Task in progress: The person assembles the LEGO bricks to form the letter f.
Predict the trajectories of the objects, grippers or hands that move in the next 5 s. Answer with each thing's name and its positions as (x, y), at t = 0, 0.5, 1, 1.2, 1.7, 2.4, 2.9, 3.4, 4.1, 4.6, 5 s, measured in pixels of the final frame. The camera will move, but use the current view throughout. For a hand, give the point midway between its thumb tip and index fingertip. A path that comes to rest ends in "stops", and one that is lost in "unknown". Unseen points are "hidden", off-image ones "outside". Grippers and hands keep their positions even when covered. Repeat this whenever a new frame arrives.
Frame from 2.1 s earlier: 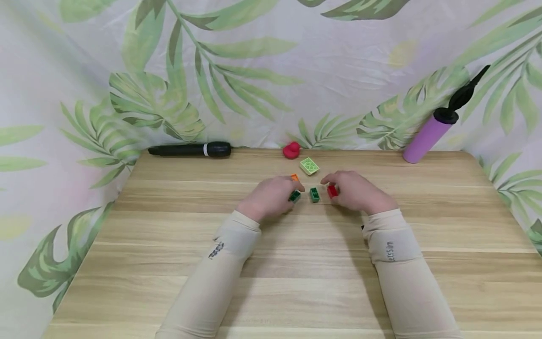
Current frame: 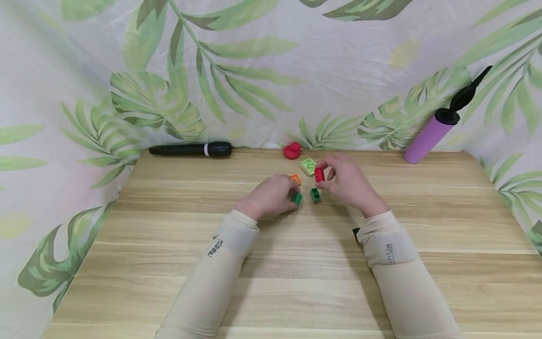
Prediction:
small red LEGO brick: (319, 175) (305, 187) (296, 194) (296, 195) (296, 196) stops
long orange LEGO plate: (295, 179) (295, 179) (295, 179) (295, 179) (295, 179) (295, 179) (295, 179) (295, 179) (290, 180) (296, 171) (311, 176)
left hand: (287, 199) (285, 201) (281, 202) stops
right hand: (306, 177) (295, 190) (286, 197) (285, 197) (285, 198) (286, 198) (287, 198) (304, 182) (279, 179) (284, 171) (303, 177)

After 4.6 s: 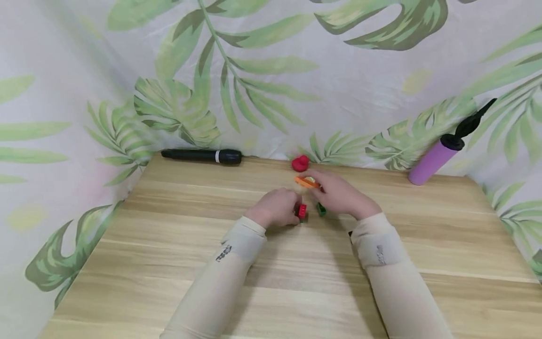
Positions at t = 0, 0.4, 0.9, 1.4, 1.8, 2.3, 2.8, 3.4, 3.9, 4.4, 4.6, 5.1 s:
long orange LEGO plate: (307, 183) (321, 188) (325, 191) (319, 200) (313, 199) (311, 202) (310, 205) stops
small dark green LEGO brick: (321, 209) (321, 209) (321, 209) (321, 209) (321, 209) (321, 209) (321, 209) (321, 209) (321, 209) (321, 209) (321, 209) (332, 196)
left hand: (285, 215) (288, 215) (289, 215) (290, 214) (288, 200) (288, 201) stops
right hand: (293, 182) (312, 188) (315, 198) (306, 203) (299, 204) (300, 206) (301, 208) (301, 208) (300, 209) (302, 207) (310, 202) (318, 199)

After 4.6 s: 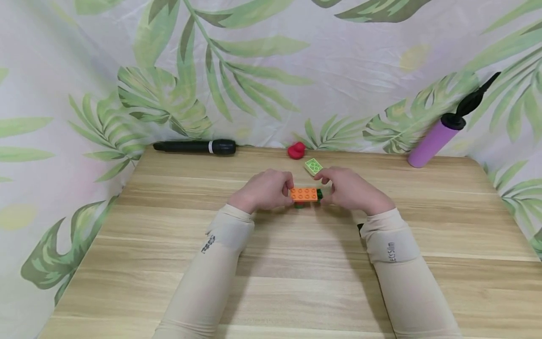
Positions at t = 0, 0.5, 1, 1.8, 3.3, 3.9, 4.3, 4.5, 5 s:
small dark green LEGO brick: (319, 194) (328, 184) (321, 167) (306, 186) (304, 190) stops
right hand: (306, 191) (314, 188) (303, 169) (299, 189) (293, 194) (294, 197) (294, 186) (304, 167) (306, 183)

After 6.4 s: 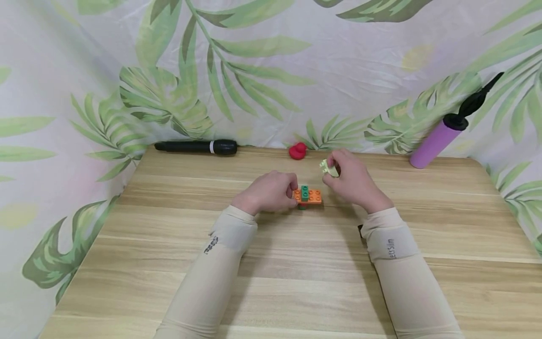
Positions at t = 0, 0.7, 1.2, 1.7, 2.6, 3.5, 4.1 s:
lime green LEGO plate: (329, 169) (327, 170) (329, 169) (321, 173) (315, 185) (313, 187) (312, 189)
right hand: (317, 173) (311, 171) (308, 171) (302, 175) (299, 189) stops

